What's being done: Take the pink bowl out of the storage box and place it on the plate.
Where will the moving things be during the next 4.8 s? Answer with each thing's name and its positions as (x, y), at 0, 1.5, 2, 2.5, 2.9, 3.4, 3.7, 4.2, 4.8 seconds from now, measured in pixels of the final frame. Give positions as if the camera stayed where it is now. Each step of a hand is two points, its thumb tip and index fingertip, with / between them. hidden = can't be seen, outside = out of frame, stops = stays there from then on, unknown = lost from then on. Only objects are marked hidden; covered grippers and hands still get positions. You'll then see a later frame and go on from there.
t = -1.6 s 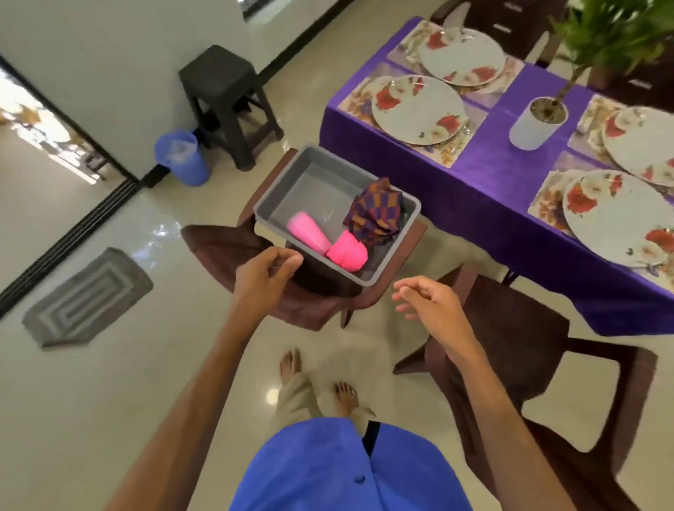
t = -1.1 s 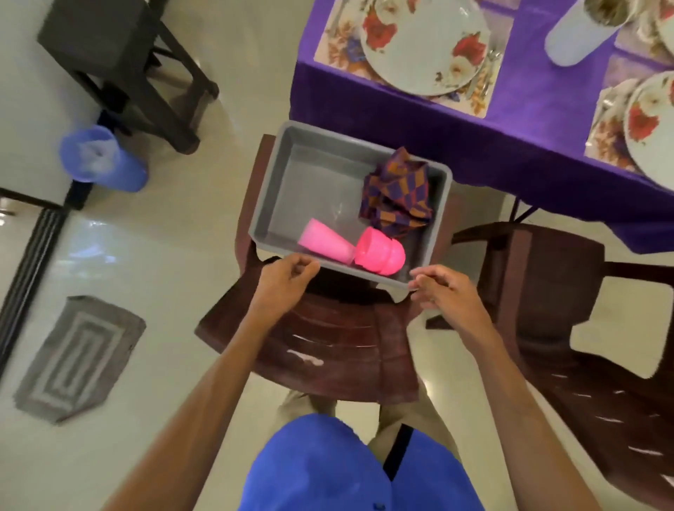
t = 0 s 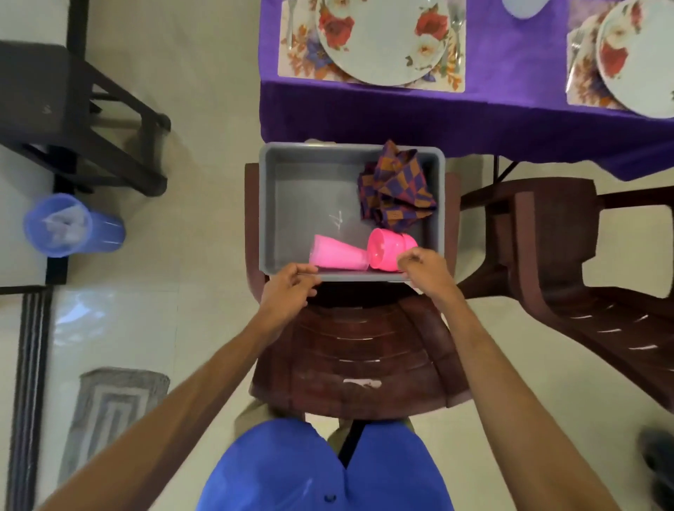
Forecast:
pink plastic bowl: hidden hidden hidden hidden hidden (139, 146) (185, 56) outside outside
pink plastic bowl: (391, 250) (386, 251) (395, 245) (353, 231) (207, 244) (34, 145) (56, 41) outside outside
left hand: (315, 277)/(317, 273) (315, 248)/(321, 246) (312, 253)/(317, 251) (320, 223)/(328, 221) (124, 250)/(169, 228) outside/(25, 127) outside/(49, 33) outside outside
right hand: (400, 264)/(395, 268) (373, 244)/(407, 232) (398, 252)/(397, 236) (359, 245)/(350, 236) (211, 240)/(218, 238) (143, 146)/(133, 150) (194, 66)/(189, 64) outside outside

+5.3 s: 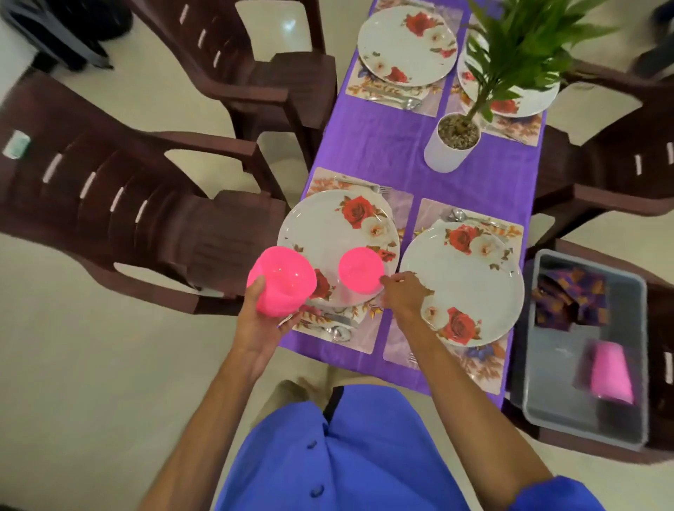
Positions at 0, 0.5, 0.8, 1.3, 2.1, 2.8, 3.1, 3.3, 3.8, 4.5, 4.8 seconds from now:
pink plastic bowl: hidden (342, 294) (419, 309) (446, 290) (434, 246) (433, 254) (431, 275) (431, 268) (427, 258) (428, 299) (424, 299)
pink plastic bowl: (282, 280) (305, 292) (296, 287) (308, 287) (303, 292) (299, 305) (305, 302) (308, 301) (296, 305) (302, 304) (292, 307)
left hand: (272, 279)/(279, 276) (317, 290)/(314, 274) (294, 283)/(301, 277) (310, 279)/(311, 279) (301, 287)/(296, 282) (295, 303)/(293, 293) (302, 299)/(298, 290) (307, 297)/(301, 289) (292, 304)/(287, 293) (298, 301)/(295, 292) (287, 305)/(288, 296)
right hand: (383, 280)/(387, 283) (360, 302)/(361, 298) (430, 330)/(435, 326) (460, 314)/(454, 312) (449, 267)/(443, 269) (444, 273)/(444, 276) (448, 288)/(449, 290) (447, 286)/(446, 287) (443, 277)/(442, 277) (446, 292)/(447, 293) (429, 261)/(431, 267)

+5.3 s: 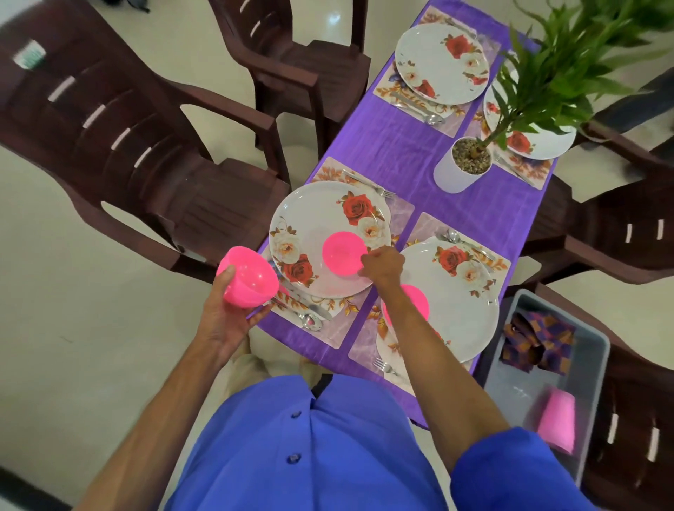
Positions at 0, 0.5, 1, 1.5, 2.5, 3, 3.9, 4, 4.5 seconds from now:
pink plastic bowl: (344, 254) (361, 223) stops
pink plastic bowl: hidden hidden hidden (110, 130) outside outside outside outside (393, 12)
pink plastic bowl: (249, 277) (233, 266) (173, 209) outside outside outside outside outside outside
left hand: (237, 271)/(245, 269) (222, 257)/(228, 259) (137, 195)/(178, 201) outside outside outside outside outside outside
right hand: (369, 261)/(369, 262) (385, 235)/(384, 241) (198, 207)/(201, 202) (100, 142)/(107, 139) outside outside outside outside (384, 5)/(383, 13)

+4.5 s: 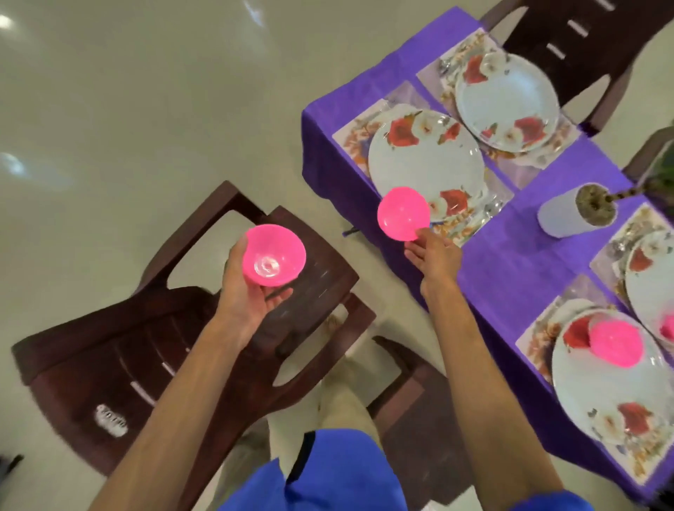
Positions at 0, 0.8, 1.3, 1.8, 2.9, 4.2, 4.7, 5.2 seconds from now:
pink plastic bowl: (403, 214) (445, 127) stops
pink plastic bowl: (274, 255) (299, 234) (264, 270) (376, 227) (527, 127) (531, 132) stops
left hand: (246, 236)/(259, 244) (280, 215)/(285, 225) (228, 257)/(250, 254) (347, 221)/(351, 235) (367, 200)/(376, 212) outside outside outside
right hand: (420, 232)/(422, 234) (453, 144)/(449, 150) (305, 246)/(301, 256) (406, 233)/(403, 236) (535, 143)/(533, 149) outside outside outside

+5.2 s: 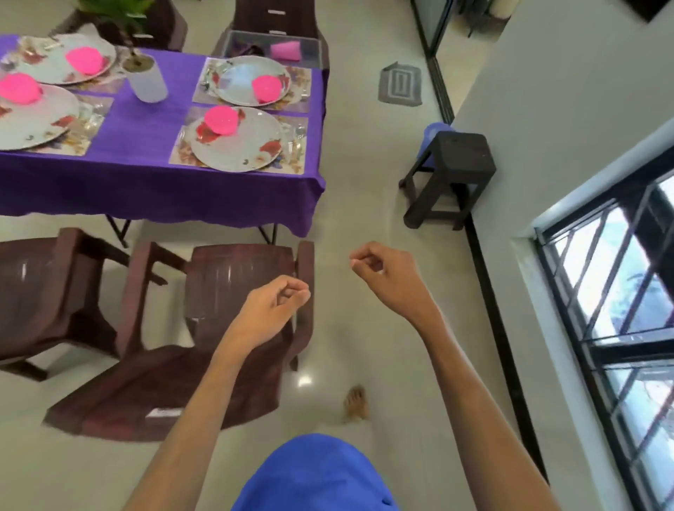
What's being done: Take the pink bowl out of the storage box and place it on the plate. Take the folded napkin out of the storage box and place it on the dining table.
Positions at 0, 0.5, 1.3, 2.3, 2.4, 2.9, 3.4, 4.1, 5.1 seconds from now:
purple and orange checkered napkin: (246, 51) (246, 51) (246, 51) (246, 51) (246, 51) (246, 51) (247, 45) outside outside
left hand: (305, 295)/(307, 292) (367, 163)/(364, 160) (332, 35)/(334, 42) outside outside (275, 8)/(274, 10) (269, 17)/(268, 20) (267, 3)/(266, 5) outside
right hand: (357, 264)/(354, 263) (412, 152)/(409, 138) (359, 33)/(357, 35) outside/(289, 4) (281, 5)/(282, 11) (258, 42)/(237, 41) (248, 32)/(246, 40) outside outside

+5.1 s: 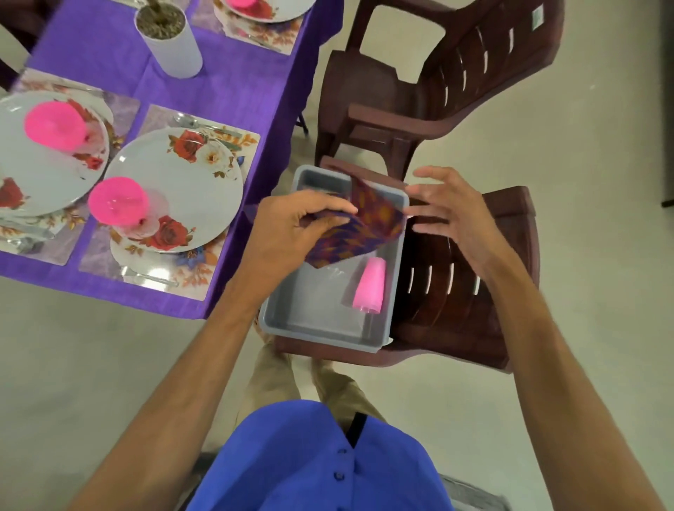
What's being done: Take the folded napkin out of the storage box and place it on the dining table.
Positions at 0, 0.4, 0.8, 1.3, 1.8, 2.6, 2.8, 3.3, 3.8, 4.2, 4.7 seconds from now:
purple and orange checkered napkin: (356, 223) (323, 247) (318, 235) (338, 223) (397, 253) (399, 240) (373, 224) (358, 222) (366, 189) (364, 250) (359, 230)
left hand: (342, 217)/(350, 202) (351, 177)/(362, 171) (323, 144)/(332, 140) (290, 193)/(293, 181) (366, 210)/(377, 206) (389, 207)/(386, 198) (367, 193)/(360, 186) (325, 189)/(318, 173) (293, 128)/(289, 151) (256, 172)/(302, 203) (302, 222)/(313, 209)
right hand: (423, 197)/(414, 179) (367, 254)/(384, 195) (394, 252)/(389, 250) (459, 243)/(448, 249) (399, 218)/(386, 198) (402, 205)/(406, 195) (431, 240)/(423, 229) (427, 231)/(422, 217) (417, 182)/(396, 177) (400, 214)/(386, 215) (423, 231)/(415, 213)

